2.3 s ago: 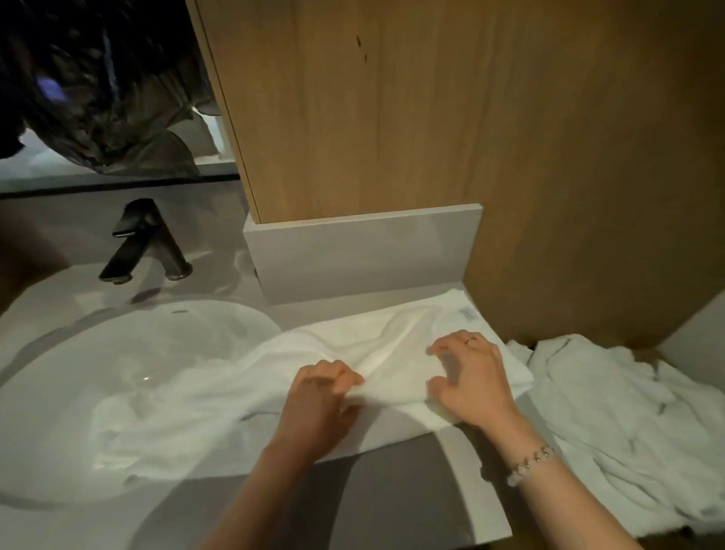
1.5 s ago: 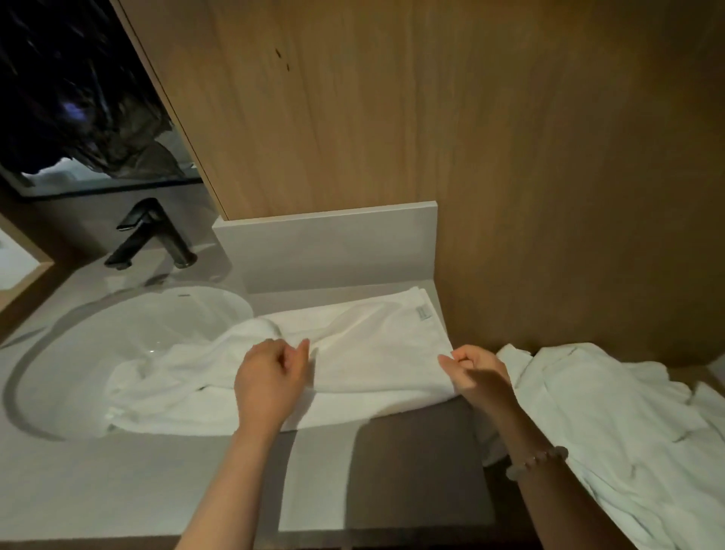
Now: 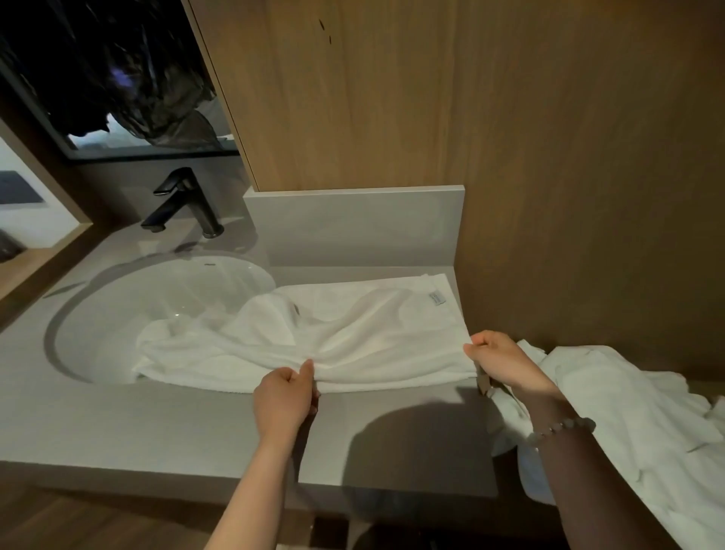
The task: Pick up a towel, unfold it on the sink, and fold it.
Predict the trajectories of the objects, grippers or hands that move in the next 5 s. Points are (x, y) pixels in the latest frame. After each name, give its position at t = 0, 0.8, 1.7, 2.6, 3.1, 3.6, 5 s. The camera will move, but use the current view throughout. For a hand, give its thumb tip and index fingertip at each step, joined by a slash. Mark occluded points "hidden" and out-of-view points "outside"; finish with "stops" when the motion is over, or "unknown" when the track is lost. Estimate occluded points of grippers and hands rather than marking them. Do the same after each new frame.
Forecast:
white towel: (312, 338) (312, 333) (317, 336) (294, 329) (295, 343) (279, 335) (276, 342)
left hand: (304, 359)/(310, 393) (283, 339)/(301, 347) (258, 373)/(262, 386) (175, 356)/(186, 362) (172, 360)/(179, 349) (157, 333)/(147, 334) (263, 282)/(259, 290)
right hand: (463, 342)/(462, 351) (449, 292)/(457, 301) (415, 314)/(426, 291) (286, 357)/(288, 348) (191, 347)/(197, 346) (180, 331)/(192, 341) (349, 287)/(361, 287)

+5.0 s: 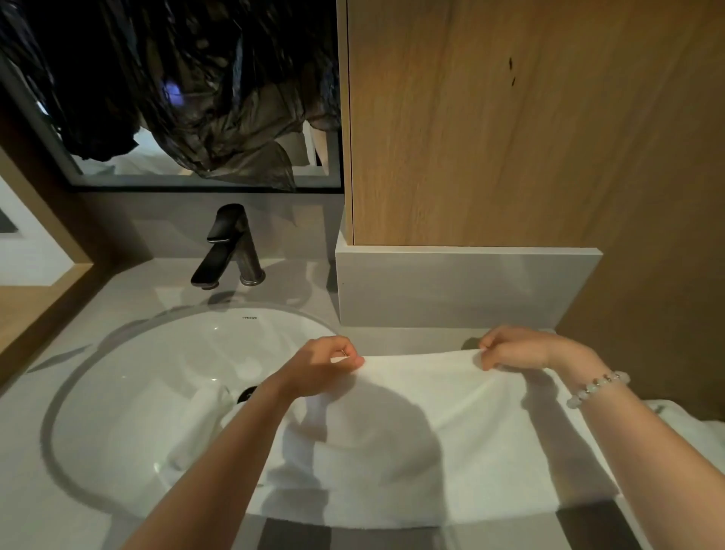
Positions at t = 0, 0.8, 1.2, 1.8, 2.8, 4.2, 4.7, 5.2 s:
white towel: (391, 442) (402, 436) (392, 420) (374, 417) (386, 418) (339, 512) (331, 499) (354, 517)
left hand: (362, 359)/(354, 368) (234, 380)/(231, 393) (215, 419)/(186, 451) (203, 429)/(181, 459) (230, 470)/(196, 429) outside (479, 534)/(462, 461) outside/(521, 512)
right hand: (476, 368)/(495, 369) (459, 326)/(472, 325) (283, 389)/(275, 387) (189, 434)/(208, 412) (244, 409)/(241, 408) outside (525, 450)/(547, 416) (610, 519)/(656, 496)

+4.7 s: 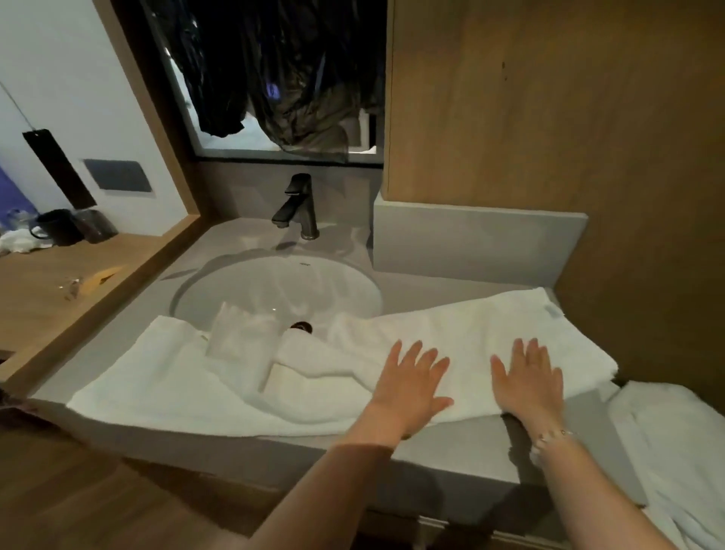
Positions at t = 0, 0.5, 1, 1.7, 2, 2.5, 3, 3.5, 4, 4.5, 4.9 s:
white towel: (351, 369) (365, 379) (373, 376) (358, 381) (366, 368) (348, 352) (310, 364) (295, 369) (274, 368) (272, 355) (275, 358)
left hand: (450, 389)/(446, 350) (501, 432)/(483, 382) (142, 359)/(104, 372) (193, 342)/(182, 342) (237, 333)/(248, 325) (243, 311)/(246, 303) (264, 325)/(275, 324) (204, 307)/(211, 311) (183, 319)/(197, 325) (206, 280)/(217, 276) (210, 285)/(215, 279)
right hand: (498, 353)/(522, 338) (556, 404)/(601, 397) (270, 346)/(291, 356) (247, 348)/(257, 351) (272, 336)/(283, 321) (228, 393)/(239, 395) (264, 309)/(288, 319) (250, 329)/(267, 326) (240, 308)/(225, 302) (214, 299)/(200, 304) (222, 296)/(201, 295)

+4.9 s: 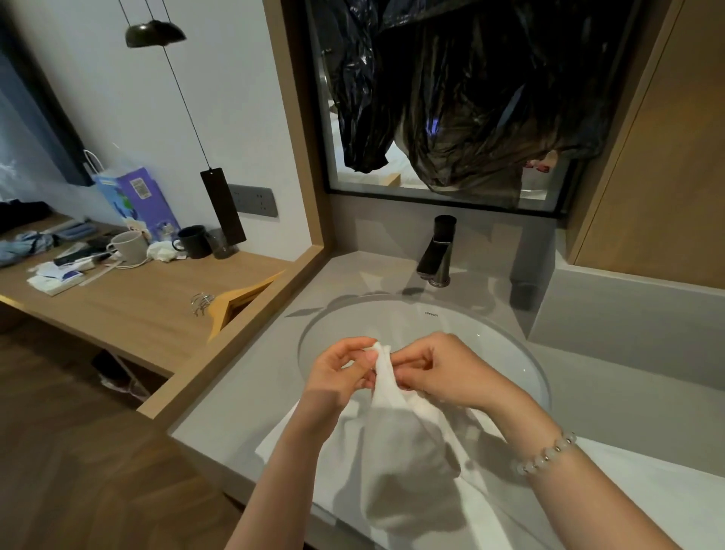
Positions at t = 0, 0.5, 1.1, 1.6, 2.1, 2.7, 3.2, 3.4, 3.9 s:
white towel: (459, 476) (441, 469) (426, 459) (395, 450) (379, 453) (370, 462) (376, 448) (374, 446) (379, 452)
left hand: (372, 354)/(378, 347) (397, 402)/(388, 394) (329, 448)/(322, 455) (279, 425)/(284, 440) (279, 440)/(272, 433) (284, 441)/(271, 454) (285, 423)/(281, 436) (279, 418)/(276, 431) (285, 424)/(274, 440)
right hand: (391, 374)/(370, 371) (351, 358)/(359, 348) (344, 348)/(354, 341) (338, 354)/(346, 355) (341, 368)/(345, 375) (329, 374)/(336, 394) (344, 365)/(342, 373) (342, 355)/(345, 365) (342, 369)/(351, 380)

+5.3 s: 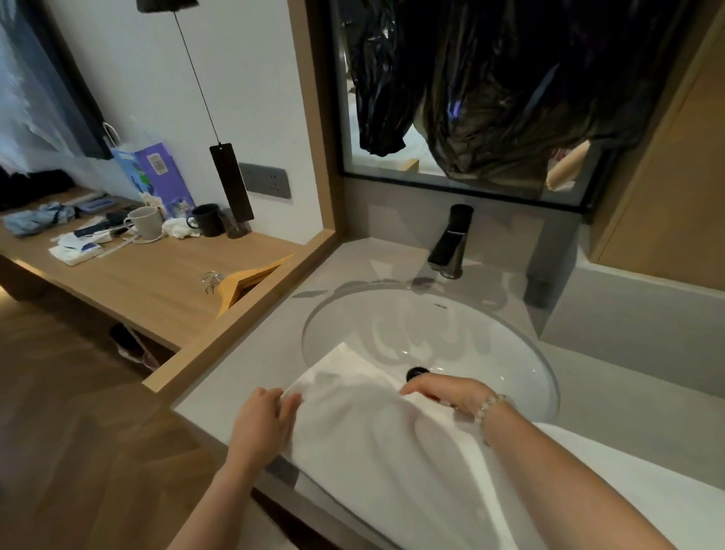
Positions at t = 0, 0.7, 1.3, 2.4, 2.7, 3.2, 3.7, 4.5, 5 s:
white towel: (447, 476) (448, 462) (450, 466) (481, 483) (504, 497) (508, 490) (515, 501) (495, 493) (497, 480)
left hand: (298, 387)/(293, 413) (292, 388)/(293, 412) (290, 391)/(287, 412) (387, 459)/(391, 524) (399, 488)/(392, 534) (396, 497)/(382, 534) (358, 443)/(367, 485) (282, 422)/(283, 441) (281, 398)/(278, 411)
right hand: (397, 392)/(414, 395) (420, 373)/(405, 395) (421, 382)/(430, 395) (463, 383)/(477, 403) (497, 407)/(480, 413) (491, 393)/(497, 401) (518, 433)/(519, 417) (503, 408)/(517, 411) (518, 417)/(529, 421)

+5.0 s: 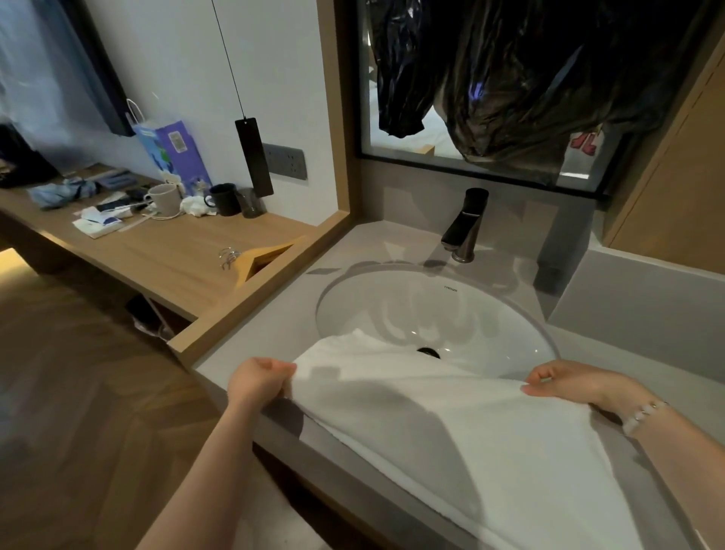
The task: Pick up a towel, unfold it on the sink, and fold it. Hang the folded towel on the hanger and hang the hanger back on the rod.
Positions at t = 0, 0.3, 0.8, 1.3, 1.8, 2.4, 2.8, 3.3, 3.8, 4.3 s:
white towel: (498, 448) (516, 452) (488, 451) (496, 455) (494, 457) (468, 428) (373, 374) (374, 356) (377, 367) (403, 395)
left hand: (296, 363)/(293, 375) (314, 335)/(302, 356) (289, 341)/(279, 357) (326, 330)/(302, 325) (332, 324)/(323, 336) (316, 316)/(308, 312) (239, 256)/(234, 259) (252, 284)/(243, 284) (226, 263)/(225, 274) (221, 267)/(217, 272)
right hand: (522, 392)/(532, 397) (345, 433)/(359, 376) (350, 513)/(342, 467) (303, 428)/(307, 396) (309, 404)/(311, 357) (304, 410)/(295, 388) (270, 351)/(270, 321) (264, 331)/(275, 307) (280, 332)/(287, 310) (307, 327)/(312, 300)

